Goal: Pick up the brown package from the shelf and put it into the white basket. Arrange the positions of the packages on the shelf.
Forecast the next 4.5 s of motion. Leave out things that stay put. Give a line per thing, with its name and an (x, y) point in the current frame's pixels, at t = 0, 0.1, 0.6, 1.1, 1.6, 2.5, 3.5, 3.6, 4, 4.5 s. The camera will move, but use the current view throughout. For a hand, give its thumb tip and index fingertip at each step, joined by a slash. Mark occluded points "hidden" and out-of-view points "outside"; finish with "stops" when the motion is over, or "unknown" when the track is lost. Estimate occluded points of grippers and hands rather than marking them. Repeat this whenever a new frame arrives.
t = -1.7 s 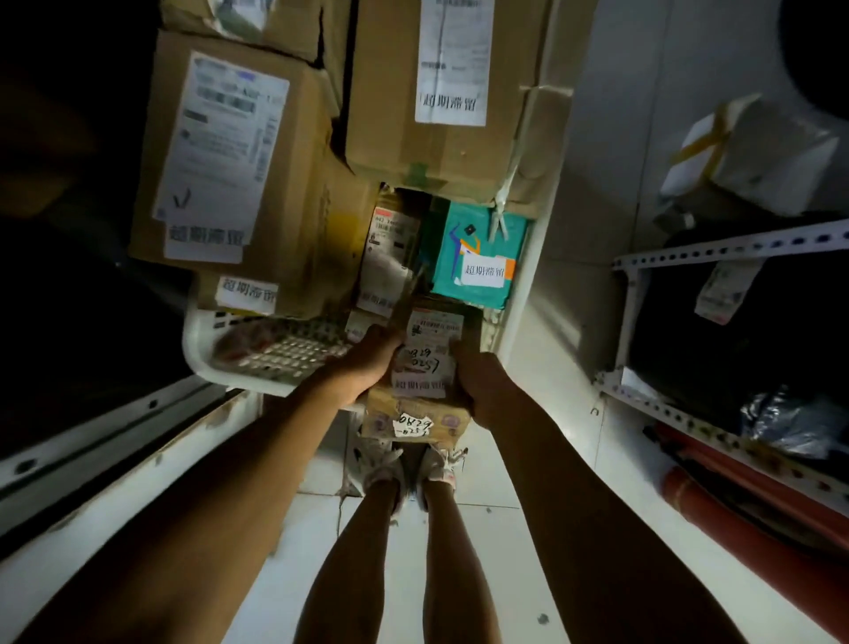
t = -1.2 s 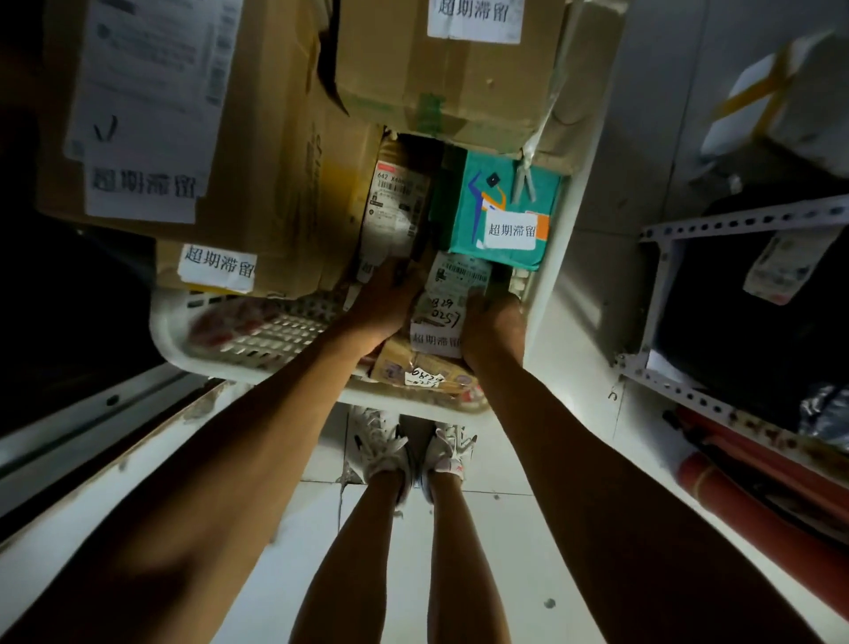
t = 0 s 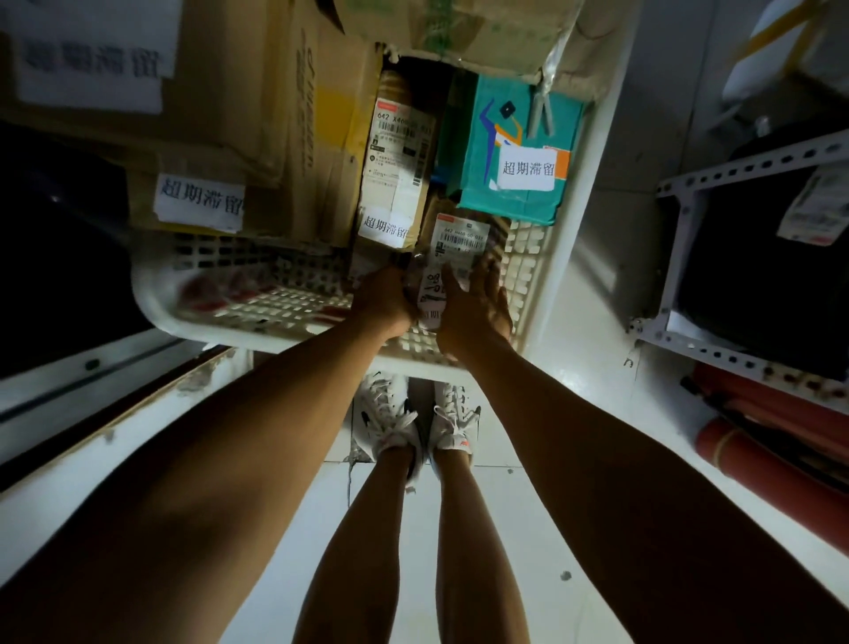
small brown package with handwritten label: (451, 263) (452, 265) (624, 512) hidden hidden hidden hidden hidden hidden hidden
right hand: (445, 323)/(448, 263) (448, 335)/(448, 285) outside/(715, 590) unknown

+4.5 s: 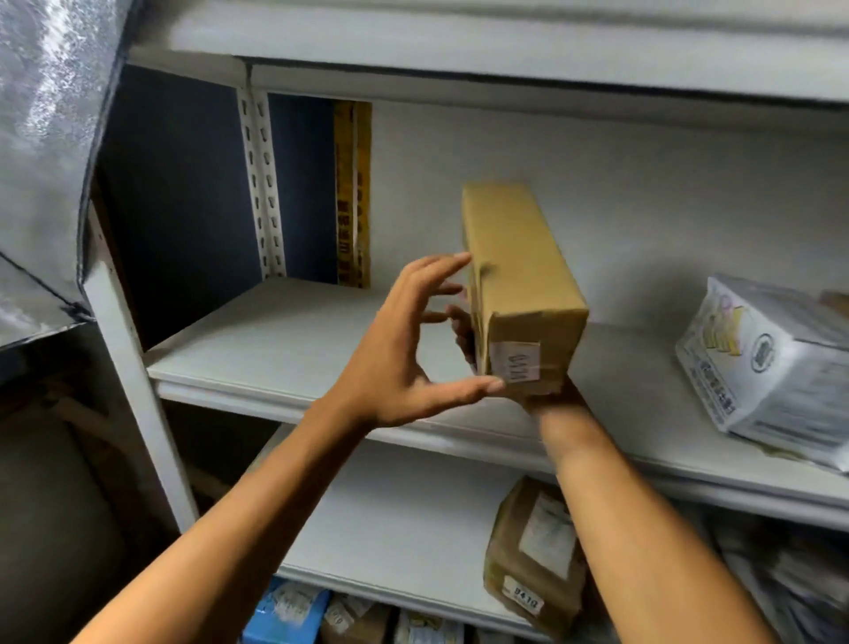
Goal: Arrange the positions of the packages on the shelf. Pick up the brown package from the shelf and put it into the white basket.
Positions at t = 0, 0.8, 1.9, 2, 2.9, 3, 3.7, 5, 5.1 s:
long flat tan box with white label: (521, 289) (538, 336) (648, 385) (648, 385) hidden hidden hidden hidden hidden
left hand: (497, 375)/(463, 257) (499, 336)/(490, 337) outside outside outside outside outside outside outside
right hand: (509, 316)/(505, 316) (538, 306)/(559, 310) outside outside outside outside unknown

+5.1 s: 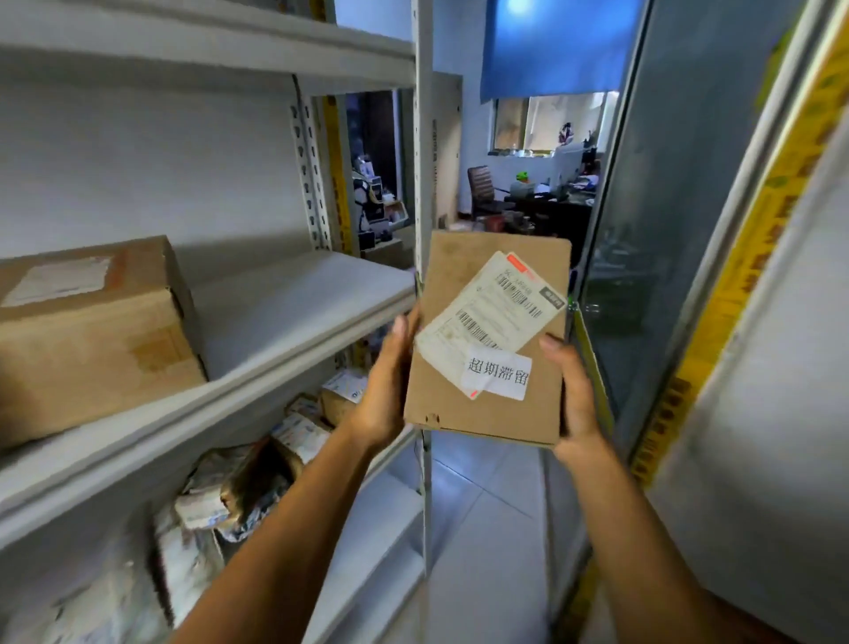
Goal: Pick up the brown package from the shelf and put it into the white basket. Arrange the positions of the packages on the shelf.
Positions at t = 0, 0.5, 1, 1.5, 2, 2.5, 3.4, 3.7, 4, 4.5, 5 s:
brown box with diagonal shipping label: (491, 336) (782, 632) outside outside outside outside outside outside outside outside hidden
left hand: (409, 312)/(446, 311) (715, 523)/(751, 556) outside outside outside outside outside outside outside outside (318, 622)/(318, 595)
right hand: (533, 338)/(512, 317) outside/(805, 581) unknown

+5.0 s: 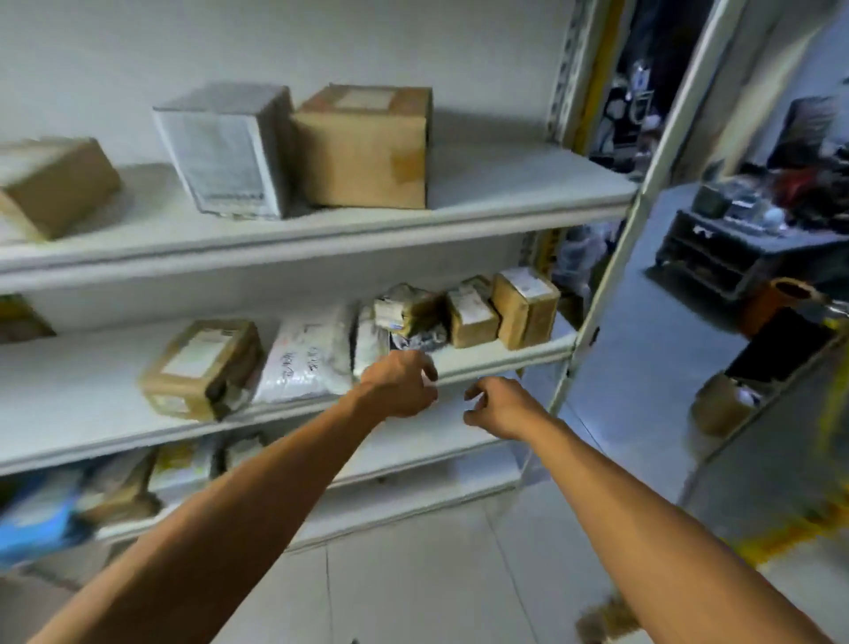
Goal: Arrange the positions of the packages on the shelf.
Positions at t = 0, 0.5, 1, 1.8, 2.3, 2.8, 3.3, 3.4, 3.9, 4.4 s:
left hand: (433, 391)/(438, 380) (323, 46)/(328, 40) outside outside outside outside outside outside outside outside
right hand: (459, 415)/(464, 401) (377, 62)/(371, 49) outside outside outside outside outside outside outside outside

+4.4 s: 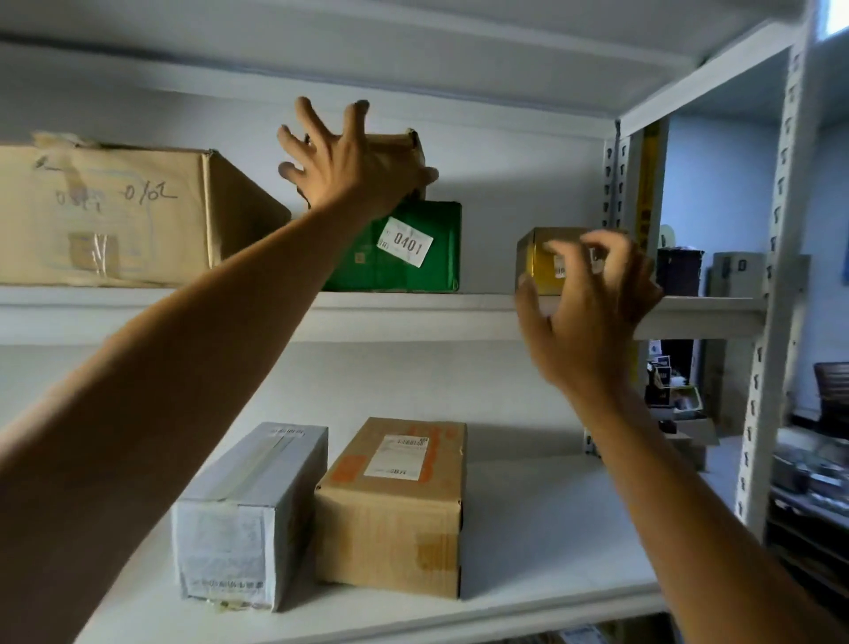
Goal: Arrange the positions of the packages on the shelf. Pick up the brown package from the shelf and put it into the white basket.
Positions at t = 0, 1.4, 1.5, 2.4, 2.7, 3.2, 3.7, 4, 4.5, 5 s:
crumpled brown package with yellow tape: (378, 162) (438, 337) (442, 346) hidden hidden hidden hidden hidden hidden hidden
left hand: (426, 173)/(367, 114) (376, 367)/(332, 271) (372, 364)/(331, 277) unknown
right hand: (523, 273)/(551, 251) (477, 347)/(462, 336) (481, 356)/(468, 342) unknown

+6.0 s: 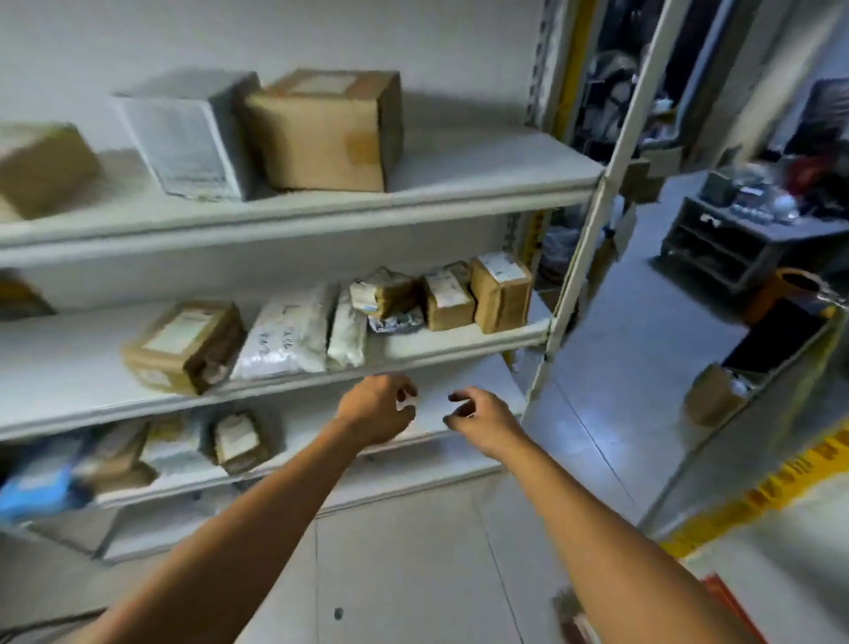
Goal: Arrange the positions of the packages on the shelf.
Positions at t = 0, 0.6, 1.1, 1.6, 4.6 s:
left hand: (413, 407)/(415, 394) (185, 69)/(188, 55) outside outside outside
right hand: (446, 418)/(450, 397) (225, 86)/(220, 65) outside outside outside

